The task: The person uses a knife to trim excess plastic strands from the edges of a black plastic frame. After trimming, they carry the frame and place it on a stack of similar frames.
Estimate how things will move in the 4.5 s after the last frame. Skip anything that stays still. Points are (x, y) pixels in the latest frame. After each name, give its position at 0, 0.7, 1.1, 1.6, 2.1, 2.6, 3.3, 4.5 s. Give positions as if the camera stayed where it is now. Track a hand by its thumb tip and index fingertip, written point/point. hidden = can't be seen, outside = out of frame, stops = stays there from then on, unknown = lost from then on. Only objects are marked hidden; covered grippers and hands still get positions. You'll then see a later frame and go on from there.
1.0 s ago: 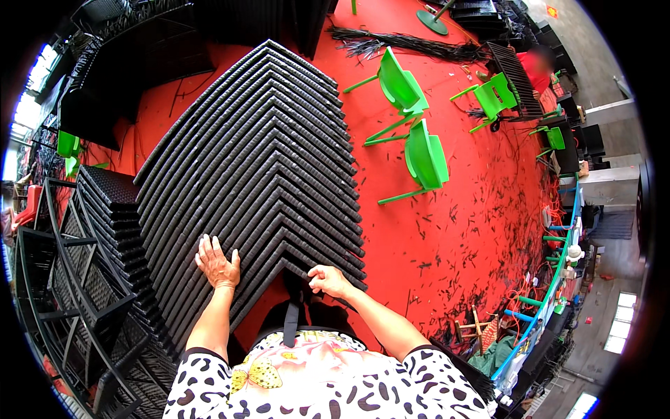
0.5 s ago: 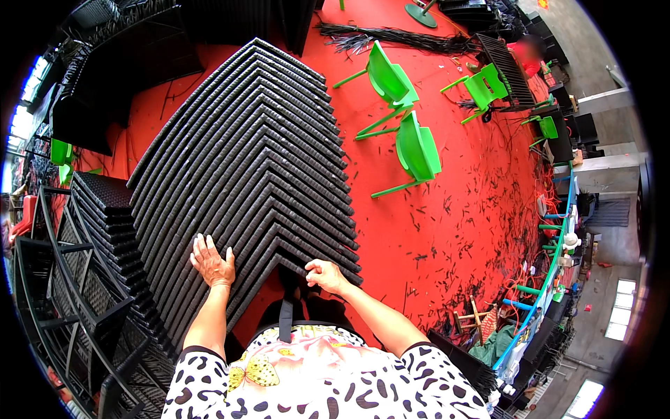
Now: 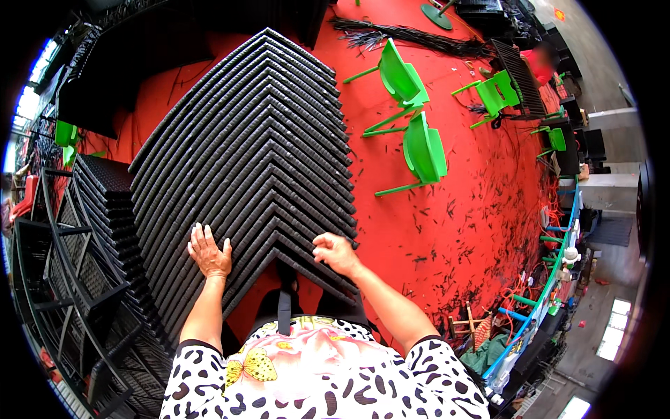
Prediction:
right hand: (314, 250)/(313, 245) (337, 80)/(335, 78) (327, 82)/(330, 78) (324, 92)/(330, 75) (322, 91)/(326, 80) (315, 101)/(324, 87) (312, 106)/(314, 99) (302, 142)/(300, 137)

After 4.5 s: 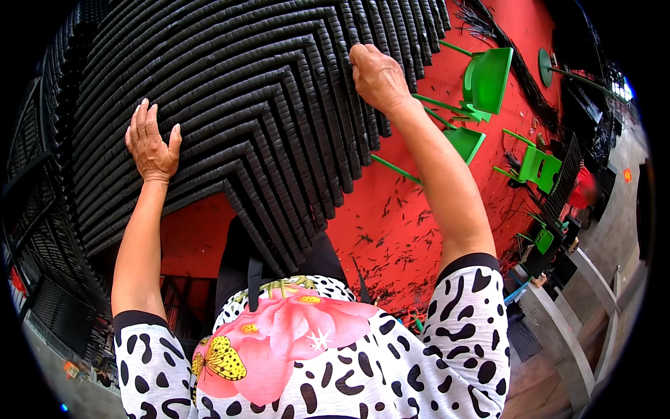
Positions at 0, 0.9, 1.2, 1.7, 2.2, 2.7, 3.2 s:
left hand: (176, 123)/(154, 102) (183, 117)/(161, 97) stops
right hand: (353, 66)/(356, 59) (326, 101)/(348, 81) (319, 104)/(326, 96) (304, 125)/(321, 107) (285, 156)/(305, 128) (281, 161)/(286, 152) (263, 191)/(279, 164)

